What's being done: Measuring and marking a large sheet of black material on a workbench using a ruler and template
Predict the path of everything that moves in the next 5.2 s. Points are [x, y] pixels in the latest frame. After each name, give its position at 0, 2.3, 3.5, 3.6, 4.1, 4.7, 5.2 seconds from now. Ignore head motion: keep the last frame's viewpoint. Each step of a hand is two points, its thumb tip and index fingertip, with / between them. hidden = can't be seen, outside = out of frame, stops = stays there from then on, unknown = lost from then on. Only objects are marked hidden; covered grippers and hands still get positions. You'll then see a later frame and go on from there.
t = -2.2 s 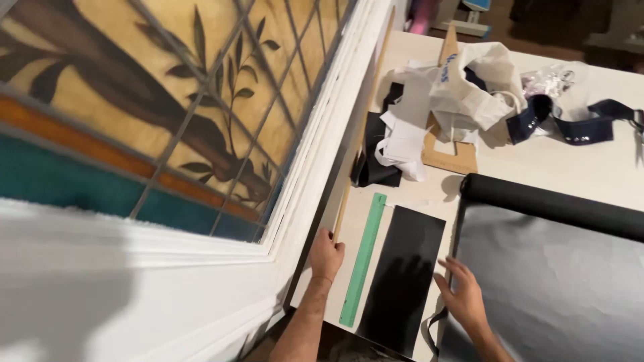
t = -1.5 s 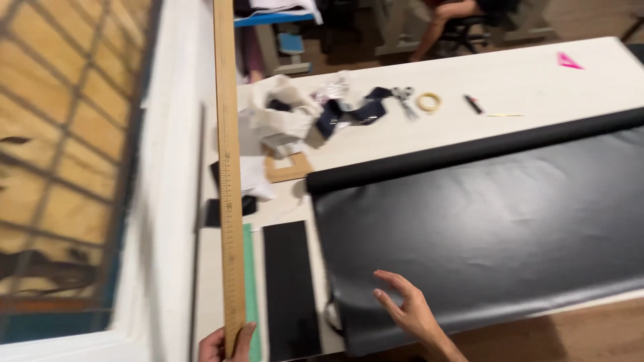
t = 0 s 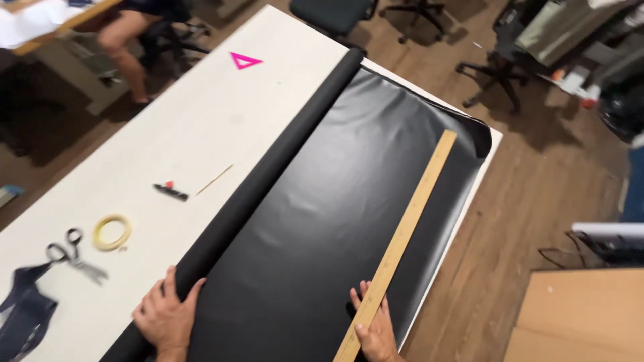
long wooden ruler: [390, 259] [357, 306] outside outside outside outside outside
small red tailor's chalk: [170, 185] hidden hidden hidden hidden outside hidden
left hand: [203, 278]/[171, 268] outside outside outside outside unknown
right hand: [356, 324]/[351, 291] [346, 317]/[355, 279] outside outside outside outside outside

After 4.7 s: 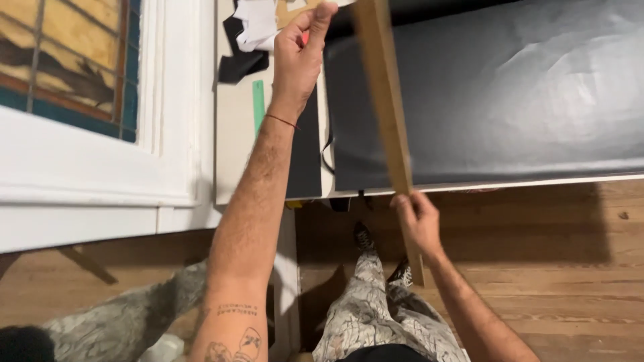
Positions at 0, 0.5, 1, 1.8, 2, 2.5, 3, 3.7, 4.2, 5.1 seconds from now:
long wooden ruler: [392, 141] [452, 180] [364, 201] [345, 204] [345, 205] [345, 207] [344, 207] [340, 187] [332, 170] [327, 160]
left hand: [325, 8]/[340, 14] [327, 243]/[329, 242] [328, 134]/[324, 121] [343, 140]/[339, 115] [346, 155]/[338, 117] [344, 170]/[336, 116] [342, 170]/[335, 117] [341, 168]/[335, 116] [335, 152]/[331, 114] [347, 78]/[357, 59]
right hand: [401, 198]/[395, 204] [453, 229]/[460, 239] [355, 224]/[369, 233] [335, 220]/[346, 232] [333, 220]/[345, 232] [335, 221]/[347, 234] [332, 223]/[345, 236] [347, 152]/[348, 145] [328, 131]/[333, 122] [331, 131]/[333, 124]

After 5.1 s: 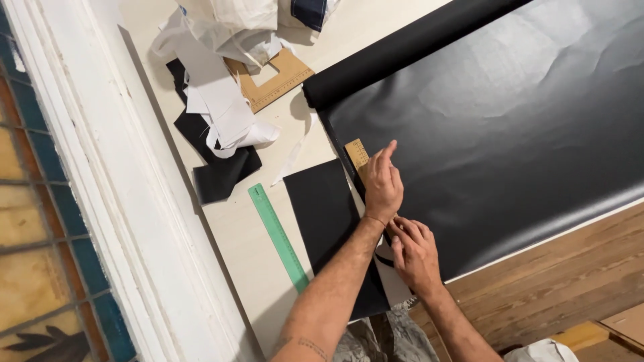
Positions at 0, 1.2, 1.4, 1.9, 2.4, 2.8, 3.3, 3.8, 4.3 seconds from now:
long wooden ruler: [415, 282] [412, 259] [408, 254] [401, 246] [399, 245] [401, 246] [412, 259] [491, 300] [555, 277]
small red tailor's chalk: hidden [377, 129] [368, 133] [363, 134] [361, 134] [375, 125] hidden hidden hidden
left hand: [389, 163]/[397, 140] [416, 169]/[405, 173] [415, 168]/[406, 167] [402, 171]/[401, 169] [402, 169]/[402, 163] [409, 164]/[401, 167] [409, 163]/[400, 173] [467, 143]/[456, 153] [537, 115]/[524, 121]
right hand: [395, 235]/[390, 223] [378, 130]/[374, 126] [370, 136]/[366, 127] [367, 134]/[364, 132] [366, 134]/[364, 132] [380, 125]/[379, 126] [503, 300]/[509, 301] [534, 341]/[531, 342] [586, 314]/[583, 315]

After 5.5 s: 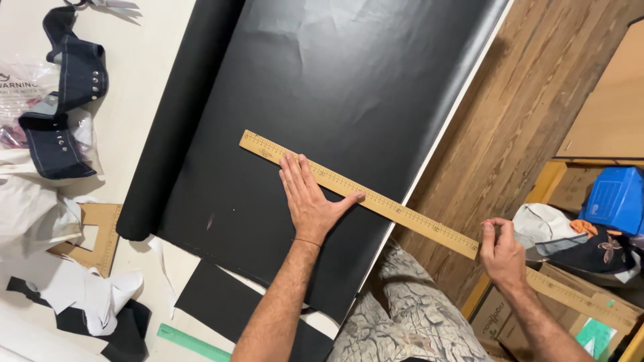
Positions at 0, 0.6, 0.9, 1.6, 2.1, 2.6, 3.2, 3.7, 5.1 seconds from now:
long wooden ruler: [435, 231] [386, 215] [370, 211] [362, 211] [359, 209] [368, 212] [398, 212] [486, 134] [508, 68]
small red tailor's chalk: [487, 222] [288, 113] [248, 130] [250, 128] [250, 127] [267, 105] hidden hidden [544, 8]
left hand: [365, 193]/[299, 156] [362, 197]/[298, 156] [360, 198]/[296, 156] [354, 201]/[294, 157] [354, 200]/[293, 157] [357, 200]/[295, 157] [371, 191]/[301, 153] [419, 93]/[353, 43] [430, 61]/[370, 4]
right hand: [487, 227]/[490, 225] [296, 109]/[286, 110] [251, 123]/[249, 129] [254, 123]/[251, 124] [252, 124]/[251, 123] [269, 99]/[265, 101] [477, 196]/[481, 192] [531, 139]/[534, 132] [547, 10]/[548, 4]

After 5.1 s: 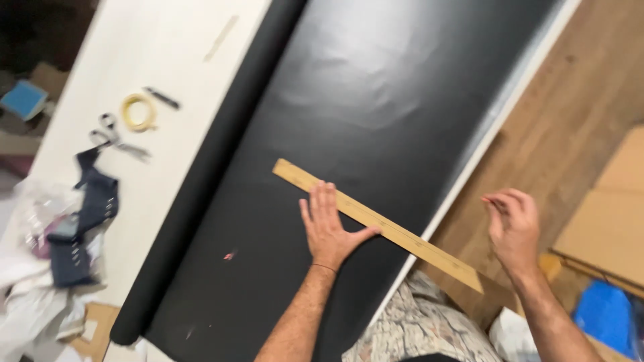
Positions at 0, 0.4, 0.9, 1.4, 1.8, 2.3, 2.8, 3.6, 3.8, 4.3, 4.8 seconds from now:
long wooden ruler: [443, 261] [397, 242] [389, 242] [391, 244] [408, 249] [504, 232] [544, 153] [550, 130] [549, 130] [558, 107] [499, 88]
small red tailor's chalk: [485, 199] [292, 156] [285, 155] hidden hidden hidden [579, 158] [581, 142] [583, 142] [615, 86] [360, 14]
left hand: [382, 231]/[329, 184] [375, 233]/[326, 184] [371, 232]/[325, 182] [370, 233]/[323, 183] [378, 231]/[325, 185] [413, 179]/[362, 130] [457, 107]/[409, 53] [464, 90]/[416, 37] [464, 92]/[415, 39] [463, 90]/[410, 38] [464, 86]/[407, 42]
right hand: [488, 202]/[488, 197] [293, 154]/[294, 153] [286, 154]/[290, 150] [292, 137]/[294, 135] [452, 181]/[455, 180] [534, 229]/[534, 223] [583, 163]/[583, 158] [590, 147]/[590, 143] [591, 146]/[592, 142] [623, 90]/[623, 85] [362, 13]/[363, 11]

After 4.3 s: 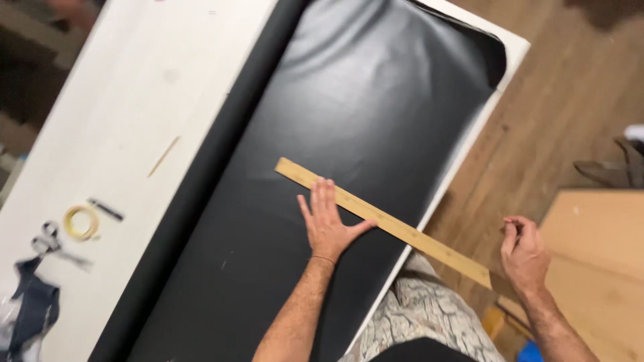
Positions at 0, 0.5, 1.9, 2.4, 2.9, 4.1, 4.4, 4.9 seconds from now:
long wooden ruler: [448, 256] [400, 236] [398, 238] [481, 231] [518, 147] [526, 137] [526, 118] [465, 98]
small red tailor's chalk: [505, 220] [290, 146] [371, 132] [466, 143] [547, 153] [551, 143] [554, 84] [350, 37]
left hand: [377, 224]/[328, 181] [374, 227]/[328, 181] [372, 228]/[328, 182] [405, 188]/[356, 142] [442, 113]/[399, 65] [441, 99]/[397, 57] stops
right hand: [511, 225]/[511, 220] [292, 145]/[293, 144] [374, 131]/[375, 131] [511, 232]/[513, 229] [551, 154]/[550, 154] [553, 146]/[555, 143] [555, 90]/[552, 86] [351, 38]/[352, 35]

